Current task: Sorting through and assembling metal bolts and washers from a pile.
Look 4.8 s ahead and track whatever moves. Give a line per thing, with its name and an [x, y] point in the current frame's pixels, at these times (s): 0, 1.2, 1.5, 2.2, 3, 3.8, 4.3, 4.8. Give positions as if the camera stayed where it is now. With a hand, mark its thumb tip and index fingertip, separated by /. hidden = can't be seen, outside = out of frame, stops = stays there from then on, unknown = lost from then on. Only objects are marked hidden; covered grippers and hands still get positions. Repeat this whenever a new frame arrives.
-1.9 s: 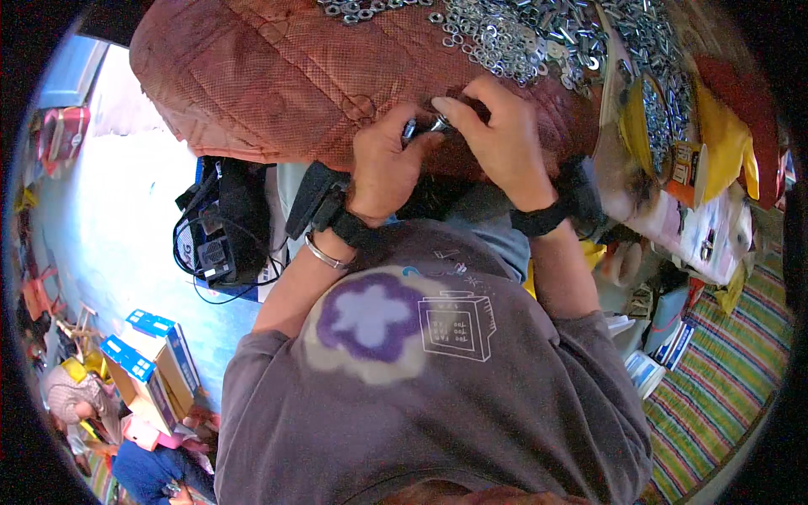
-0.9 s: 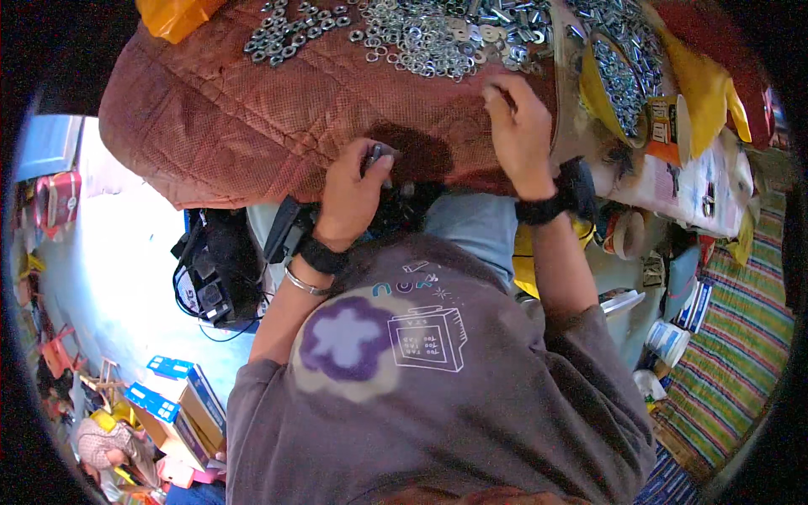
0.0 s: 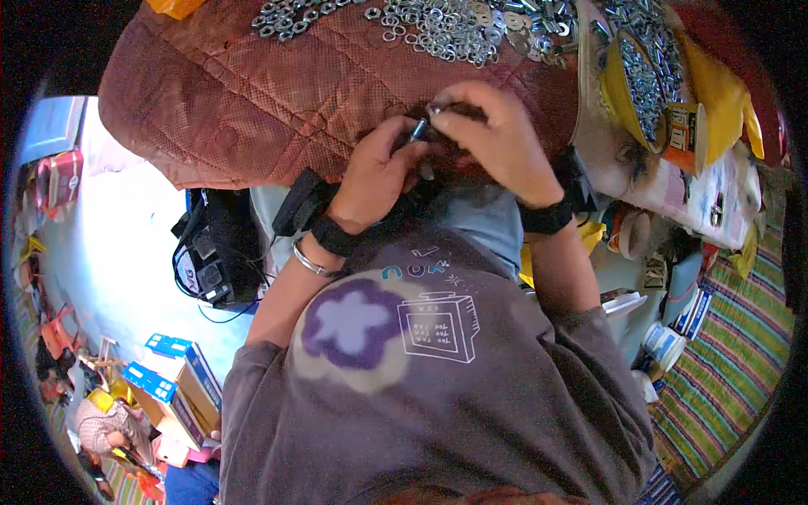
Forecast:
sleeved steel bolt: [418, 130] [384, 108] [376, 104] [379, 103] [383, 110] [375, 105] [375, 104] [399, 128]
flat steel washer: [434, 110] [381, 115] [376, 111] [378, 111] hidden hidden hidden hidden
small spring washer: hidden hidden [395, 38] [390, 61] [385, 88] hidden hidden hidden
steel hex nut: hidden [375, 14] [375, 14] [375, 14] [375, 14] [375, 14] [388, 56] [399, 117]
left hand: [423, 146]/[427, 133] [388, 124]/[390, 113] [380, 120]/[377, 110] [383, 120]/[383, 115] [386, 127]/[381, 117] [378, 121]/[373, 112] [379, 123]/[371, 110] [394, 141]/[384, 122]
right hand: [444, 117]/[444, 102] [399, 44]/[401, 30] [404, 48]/[406, 39] [401, 50]/[403, 34] [392, 83]/[401, 71] [397, 14]/outside [390, 66]/[395, 57] [406, 118]/[426, 109]

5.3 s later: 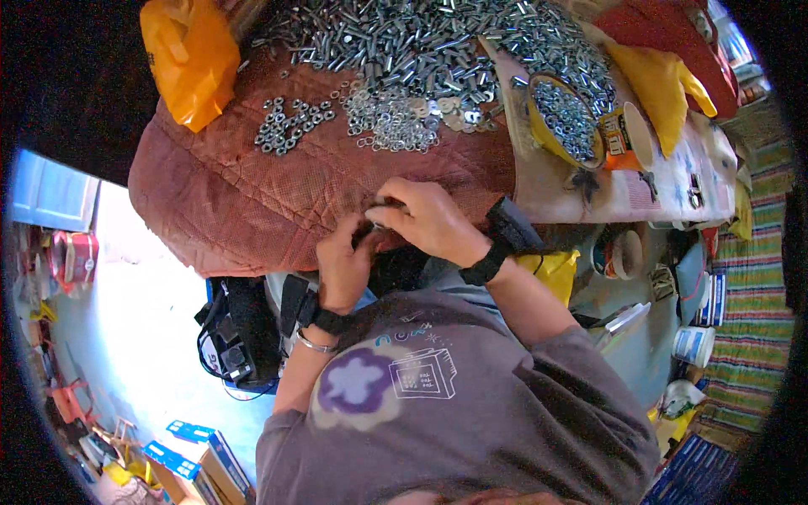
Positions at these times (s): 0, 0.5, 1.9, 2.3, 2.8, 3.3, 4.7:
sleeved steel bolt: [376, 223] [378, 224] hidden [369, 211] [395, 234] hidden hidden
steel hex nut: hidden hidden hidden [371, 206] [398, 229] hidden hidden
left hand: [373, 233]/[368, 221] [372, 233]/[369, 221] [388, 233]/[387, 227] [372, 227]/[367, 219] [390, 245]/[384, 236] [398, 237]/[393, 227] [331, 131]/[322, 110]
right hand: [376, 213]/[387, 204] [383, 212]/[401, 208] [397, 227]/[397, 194] [412, 216]/[393, 189] [426, 191]/[421, 177] [430, 128]/[433, 114] [440, 132]/[442, 127]

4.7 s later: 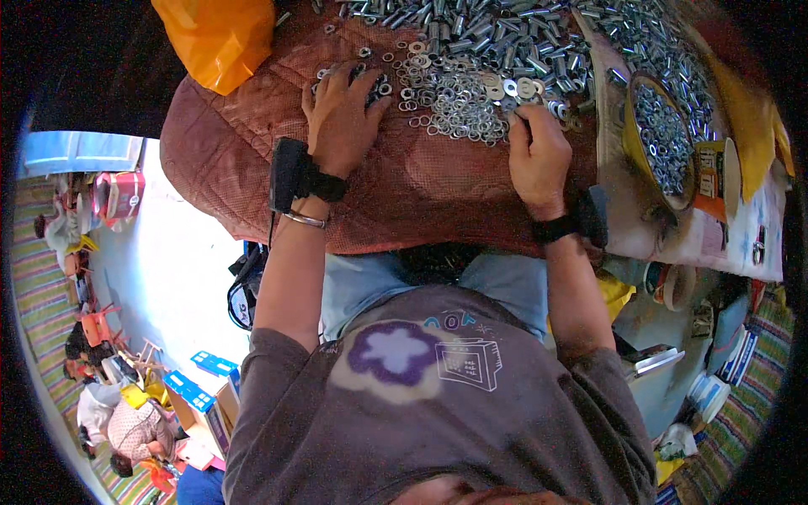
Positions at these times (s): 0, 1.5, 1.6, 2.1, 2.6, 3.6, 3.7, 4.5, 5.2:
long steel bolt: hidden hidden hidden hidden hidden hidden hidden [482, 88] [410, 42]
left hand: [384, 97]/[375, 71] [409, 25]/[402, 18] [409, 26]/[400, 20] [488, 137]/[484, 121] [420, 67]/[413, 60] [410, 49]/[400, 41] [408, 48]/[397, 40] [477, 99]/[481, 103] [399, 52]/[389, 40]
right hand: [516, 118]/[519, 113] [519, 125]/[519, 113] [521, 124]/[523, 111] [503, 133]/[507, 120] [511, 134]/[509, 132] [497, 144]/[503, 131] [497, 143]/[503, 131] [509, 119]/[499, 111] [498, 133]/[500, 125]

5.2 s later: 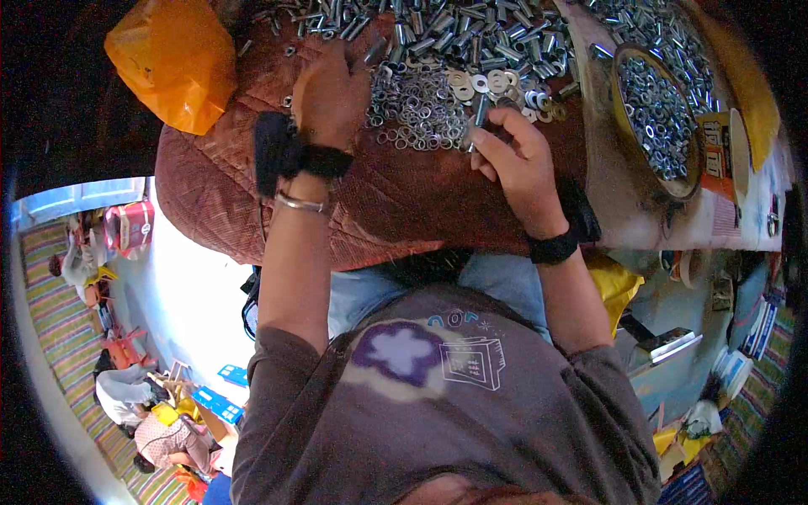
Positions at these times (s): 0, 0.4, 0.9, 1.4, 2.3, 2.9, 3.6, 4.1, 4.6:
long steel bolt: [478, 116] [479, 118] [455, 150] [457, 168] [449, 201] [441, 195] [408, 139] hidden hidden
steel sleeve: hidden hidden [425, 102] [429, 137] [415, 181] [422, 181] [388, 119] hidden hidden
left hand: [363, 64]/[352, 53] [404, 55]/[394, 37] [414, 98]/[427, 86] [427, 143]/[422, 112] [424, 180]/[419, 175] [433, 182]/[432, 179] [402, 117]/[415, 122] [372, 61]/[360, 51] [463, 115]/[450, 98]
right hand: [474, 137]/[477, 126] [475, 137]/[476, 127] [467, 176]/[465, 160] [470, 195]/[468, 181] [477, 216]/[474, 203] [456, 208]/[461, 193] [464, 165]/[470, 145] [477, 153]/[474, 144] [487, 139]/[482, 127]

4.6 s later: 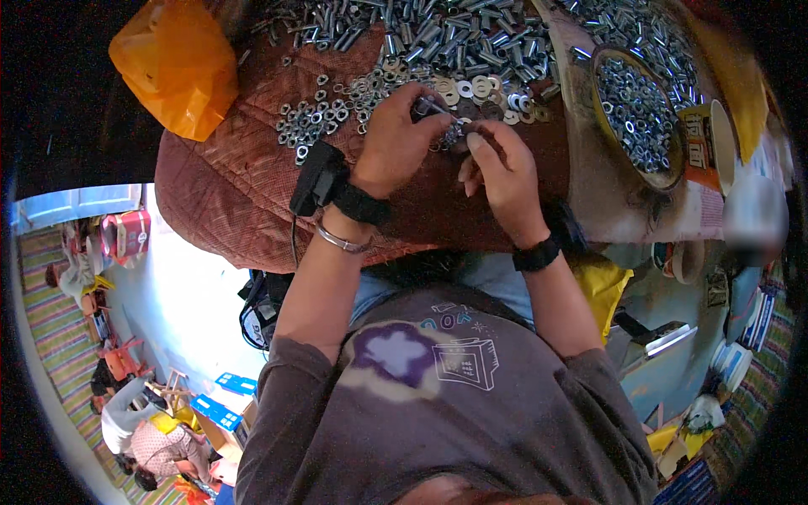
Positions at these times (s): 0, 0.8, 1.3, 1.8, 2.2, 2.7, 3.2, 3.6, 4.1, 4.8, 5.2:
long steel bolt: hidden hidden hidden [389, 120] [401, 145] [414, 140] [418, 137] [422, 136] [426, 133] [384, 97] [359, 77]
long steel bolt: [442, 111] [470, 119] [469, 122] [450, 145] [450, 160] [447, 157] hidden hidden hidden hidden [376, 68]
steel sleeve: hidden hidden [428, 51] [419, 114] [432, 140] hidden hidden hidden hidden hidden hidden
left hand: [448, 119]/[436, 104] [446, 50]/[431, 40] [435, 63]/[429, 55] [415, 116]/[419, 110] [433, 144]/[434, 141] [429, 136]/[438, 134] [374, 57]/[366, 45] [383, 52]/[369, 39] [464, 144]/[454, 135] [392, 40]/[370, 35] [400, 70]/[399, 62]
right hand: [472, 141]/[467, 130] [480, 140]/[480, 133] [482, 141]/[481, 135] [467, 170]/[465, 160] [451, 176]/[458, 164] [445, 170]/[462, 156] [476, 149]/[480, 137] [479, 148]/[481, 137] [470, 154]/[474, 141] [474, 155]/[477, 146] [469, 157]/[470, 150]

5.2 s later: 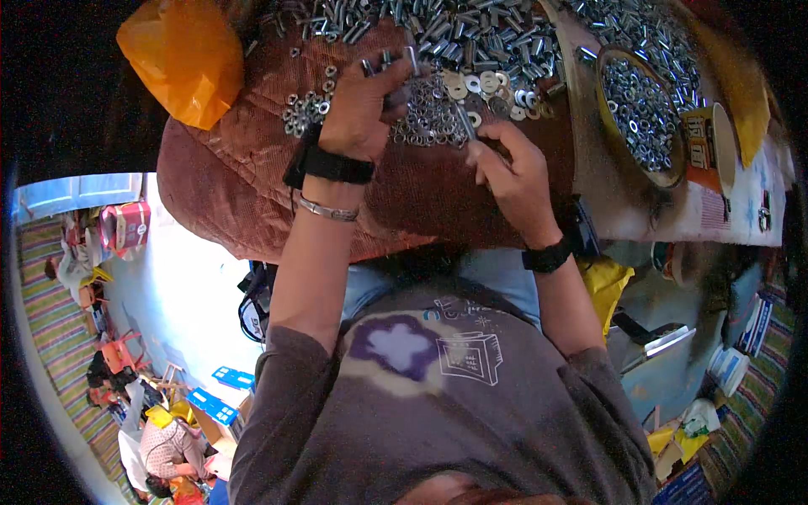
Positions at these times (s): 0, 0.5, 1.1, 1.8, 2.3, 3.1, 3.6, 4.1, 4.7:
long steel bolt: [367, 68] [387, 131] [406, 150] [373, 73] hidden hidden hidden [375, 107] [382, 151]
long steel bolt: [385, 59] [401, 121] [419, 141] [383, 67] hidden hidden hidden [388, 100] [394, 142]
long steel bolt: [466, 124] [449, 155] [456, 153] hidden hidden hidden hidden hidden hidden
steel sleeve: [412, 61] [428, 120] [435, 137] [394, 61] hidden hidden hidden hidden hidden
long steel bolt: hidden hidden hidden hidden hidden [477, 141] [470, 142] [485, 143] [483, 165]
steel sleeve: hidden hidden hidden hidden hidden hidden hidden [425, 97] [435, 143]
left hand: [409, 62]/[408, 54] [429, 122]/[423, 115] [443, 144]/[442, 135] [413, 71]/[412, 62] [438, 31]/[421, 19] [454, 103]/[443, 86] [416, 51]/[404, 36] [407, 102]/[411, 89] [422, 137]/[423, 136]
right hand: [475, 149]/[476, 143] [459, 175]/[464, 167] [451, 166]/[463, 158] [482, 140]/[481, 134] [477, 154]/[479, 140] [492, 142]/[490, 131] [485, 146]/[486, 136] [506, 148]/[501, 135] [500, 179]/[500, 157]

